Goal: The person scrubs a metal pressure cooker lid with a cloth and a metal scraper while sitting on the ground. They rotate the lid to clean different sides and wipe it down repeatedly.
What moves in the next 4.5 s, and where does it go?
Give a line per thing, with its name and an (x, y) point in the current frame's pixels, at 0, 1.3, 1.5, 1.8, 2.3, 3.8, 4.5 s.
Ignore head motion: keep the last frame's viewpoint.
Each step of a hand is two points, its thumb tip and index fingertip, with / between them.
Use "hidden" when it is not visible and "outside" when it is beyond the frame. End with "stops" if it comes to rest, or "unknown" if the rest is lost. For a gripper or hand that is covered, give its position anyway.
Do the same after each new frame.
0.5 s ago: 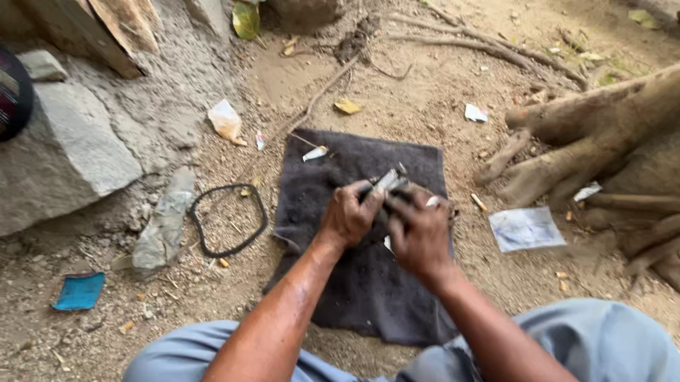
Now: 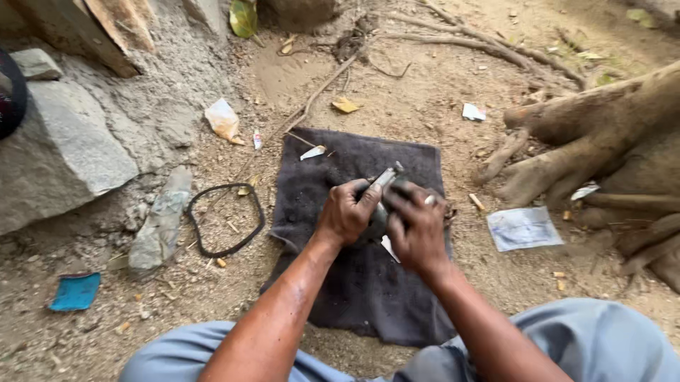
silver metal cover: (378, 202) (378, 210) (364, 204) (346, 208) (345, 241) (337, 188) (350, 185)
dirty brown rag: (444, 211) (444, 211) (444, 211) (444, 211) (444, 211) (397, 194) (362, 166)
dark folded sandpaper piece: (396, 195) (405, 211) (381, 205) (371, 199) hidden hidden (399, 262)
left hand: (380, 187)/(376, 191) (370, 195)/(361, 202) (348, 190)/(343, 202) (327, 186)/(332, 188) (375, 214)/(345, 199) (306, 147)/(313, 172) (317, 152)/(331, 180)
right hand: (393, 216)/(388, 193) (404, 195)/(397, 207) (376, 239)/(375, 216) (378, 212)/(381, 196) (370, 207)/(368, 199) (395, 184)/(388, 182) (380, 150)/(369, 145)

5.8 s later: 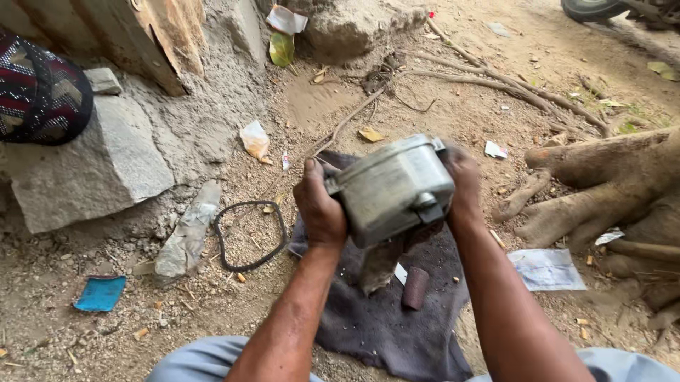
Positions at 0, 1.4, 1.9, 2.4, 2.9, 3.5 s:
silver metal cover: (393, 189) (364, 168) (355, 158) (337, 146) (347, 159) (338, 156)
dirty brown rag: (385, 258) (380, 230) (413, 161) (384, 202) (409, 180) (375, 227)
left hand: (307, 163)/(338, 182) (297, 158)/(339, 160) (298, 169)/(335, 155) (287, 169)/(313, 138) (307, 176)/(327, 144) (300, 171)/(321, 138)
right hand: (448, 144)/(430, 149) (359, 223)/(346, 190) (397, 179)/(411, 158) (355, 235)/(340, 212) (420, 169)/(423, 130) (364, 228)/(375, 210)

